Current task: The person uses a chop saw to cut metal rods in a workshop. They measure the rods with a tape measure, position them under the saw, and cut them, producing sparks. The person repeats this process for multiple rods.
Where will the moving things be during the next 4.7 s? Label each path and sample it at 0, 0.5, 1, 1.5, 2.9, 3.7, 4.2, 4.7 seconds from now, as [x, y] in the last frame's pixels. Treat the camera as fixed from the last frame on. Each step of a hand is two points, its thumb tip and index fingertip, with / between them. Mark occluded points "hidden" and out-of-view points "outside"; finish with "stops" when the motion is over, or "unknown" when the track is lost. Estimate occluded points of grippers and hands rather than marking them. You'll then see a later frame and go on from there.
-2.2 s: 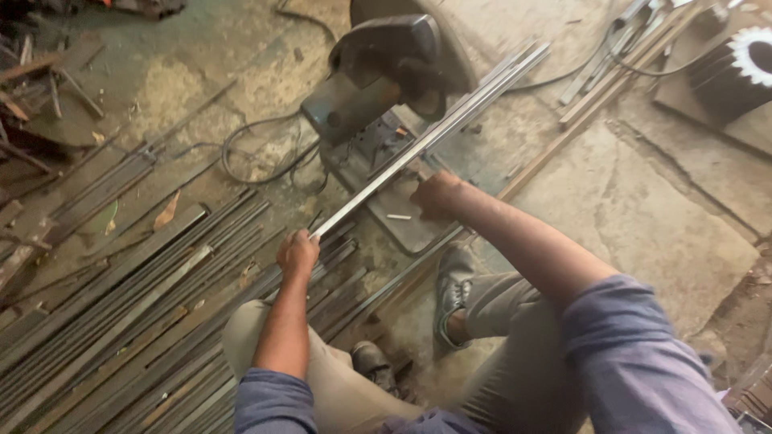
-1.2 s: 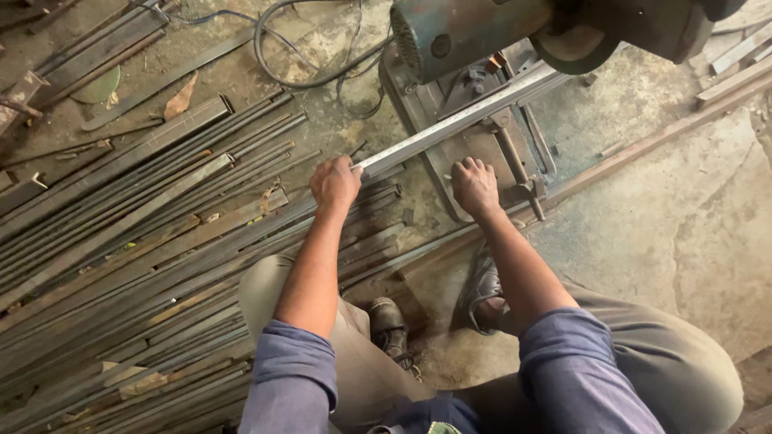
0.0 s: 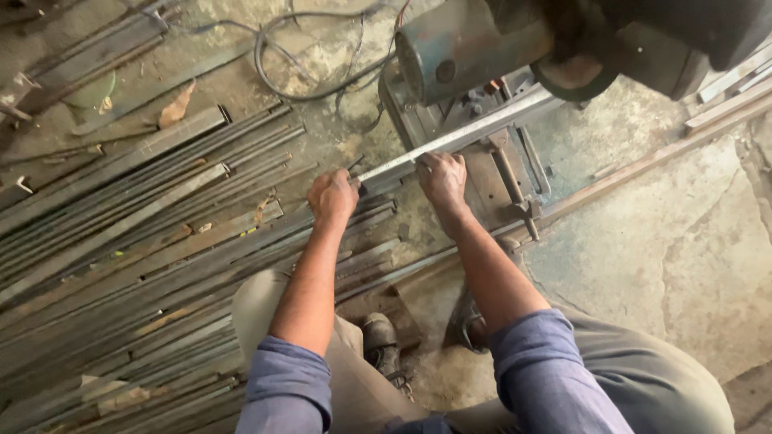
white tape measure: [396, 163] [400, 166] [426, 155] [432, 165] [461, 208] [462, 209] stops
white chalk stick: [414, 160] [431, 164] hidden hidden [495, 199] stops
left hand: [359, 183]/[346, 176] [360, 186]/[348, 180] [369, 186]/[353, 175] [373, 199]/[363, 195] [391, 230]/[380, 218] [398, 230]/[385, 210] stops
right hand: [418, 167]/[419, 161] [435, 169]/[435, 164] [478, 204]/[490, 184] [481, 179]/[472, 182] [629, 163]/[593, 162] [630, 167]/[591, 164] [632, 165]/[591, 163] [626, 160]/[589, 160]

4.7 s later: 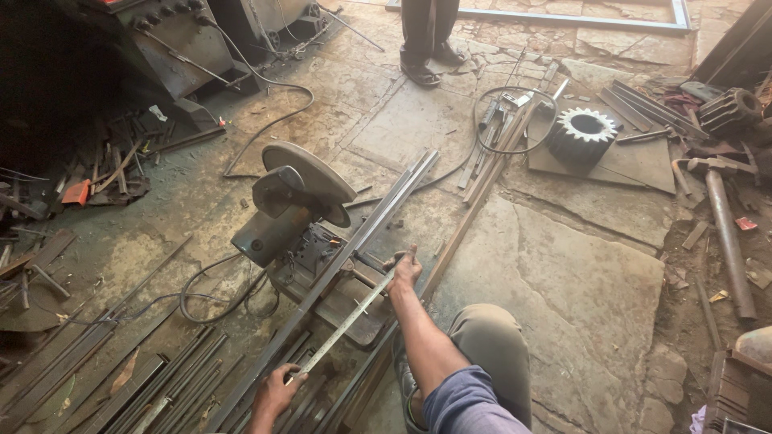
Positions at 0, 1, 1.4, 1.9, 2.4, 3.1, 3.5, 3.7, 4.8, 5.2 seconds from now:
white tape measure: [347, 323] [341, 314] [341, 308] [341, 305] [341, 307] [342, 311] [344, 319] stops
right hand: [417, 240]/[400, 252] [388, 242]/[376, 243] [376, 251]/[377, 236] [369, 259]/[373, 235] [374, 255]/[363, 261] [337, 309]/[334, 312] [368, 283]/[358, 287] [376, 277]/[366, 280] [367, 287]/[360, 289] [367, 287]/[365, 289]

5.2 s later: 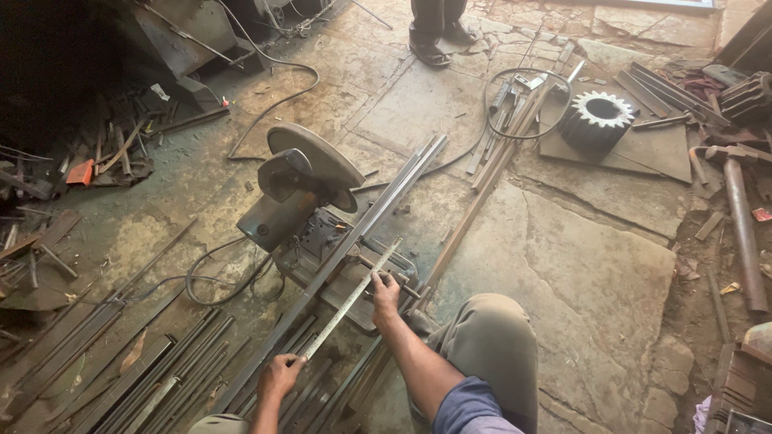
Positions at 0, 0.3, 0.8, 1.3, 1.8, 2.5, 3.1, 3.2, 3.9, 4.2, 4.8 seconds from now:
white tape measure: [349, 304] [348, 299] [342, 329] [335, 359] [370, 329] [369, 321] [374, 314] stops
long square metal tube: [320, 277] [320, 277] [320, 277] [320, 277] [320, 277] [320, 277] [320, 277] [320, 277] [317, 296] stops
chop saw: [297, 200] [297, 200] [297, 200] [297, 200] [297, 200] [297, 200] [297, 200] [289, 207] [313, 215] [308, 214] [306, 212]
left hand: [308, 355]/[300, 357] [306, 353]/[299, 357] [310, 346]/[284, 337] [308, 338]/[307, 337] [309, 343]/[309, 343] [307, 347]/[307, 348] [301, 338]/[297, 340] [298, 338]/[295, 339] [262, 407]/[240, 388] [264, 401]/[245, 401] [265, 402]/[245, 404]
right hand: [373, 270]/[372, 272] [383, 268]/[372, 270] [344, 324]/[340, 333] [327, 361]/[335, 352] [365, 330]/[383, 313] [369, 326]/[376, 305] [273, 178]/[269, 146] [278, 173]/[277, 153] [299, 178]/[314, 165] stops

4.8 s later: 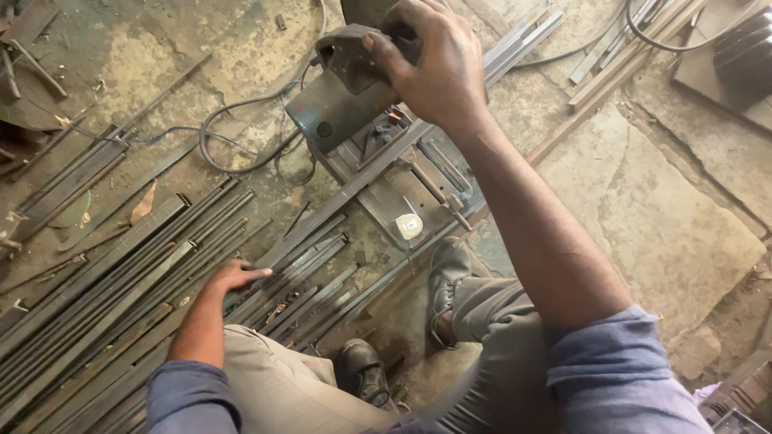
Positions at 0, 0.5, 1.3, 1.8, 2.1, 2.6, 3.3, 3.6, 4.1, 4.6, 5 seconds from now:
long square metal tube: [351, 189] [352, 187] [358, 172] [362, 168] stops
left hand: [276, 274]/[254, 266] [301, 249]/[275, 239] [326, 214]/[302, 205] [328, 211]/[303, 202] [328, 207]/[305, 199] [326, 217]/[303, 192] [326, 225]/[303, 202] [326, 226]/[304, 207] stops

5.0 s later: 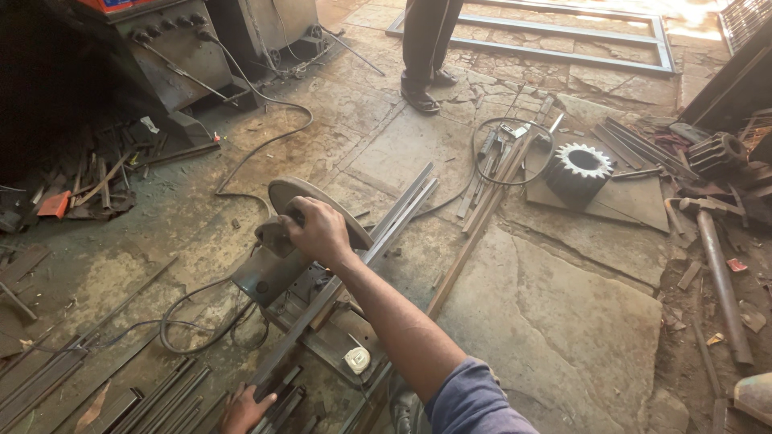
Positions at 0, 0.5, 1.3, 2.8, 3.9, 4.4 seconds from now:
chop saw: [289, 252] [290, 254] [290, 252] [300, 263] [309, 271] [307, 270]
right hand: [283, 220]/[289, 211] [283, 220]/[290, 212] [284, 219]/[292, 211] [307, 254]/[312, 236] [337, 292]/[341, 270] [335, 291]/[340, 266]

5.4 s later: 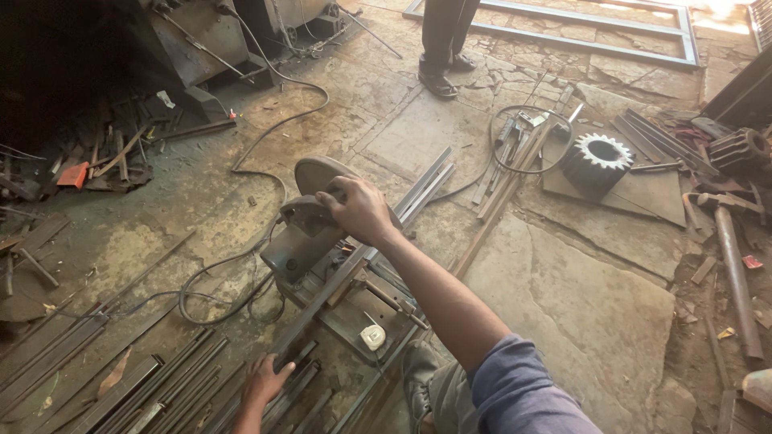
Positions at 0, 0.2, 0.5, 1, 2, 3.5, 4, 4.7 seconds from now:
long square metal tube: [324, 293] [323, 291] [322, 299] [325, 305] [328, 305] [302, 330] stops
chop saw: [315, 228] [313, 227] [315, 233] [319, 228] [319, 228] [348, 257] stops
left hand: [298, 359]/[275, 345] [295, 357]/[269, 344] [283, 374]/[264, 354] [276, 381]/[250, 372] [278, 378]/[258, 373] [278, 365]/[267, 361] [282, 370]/[270, 364] [302, 352]/[280, 350]
right hand: [320, 197]/[330, 192] [317, 203]/[326, 193] [320, 229]/[326, 201] [336, 226]/[340, 202] [336, 222]/[342, 203] [392, 294]/[387, 268] [396, 298]/[384, 269] [400, 300]/[391, 269]

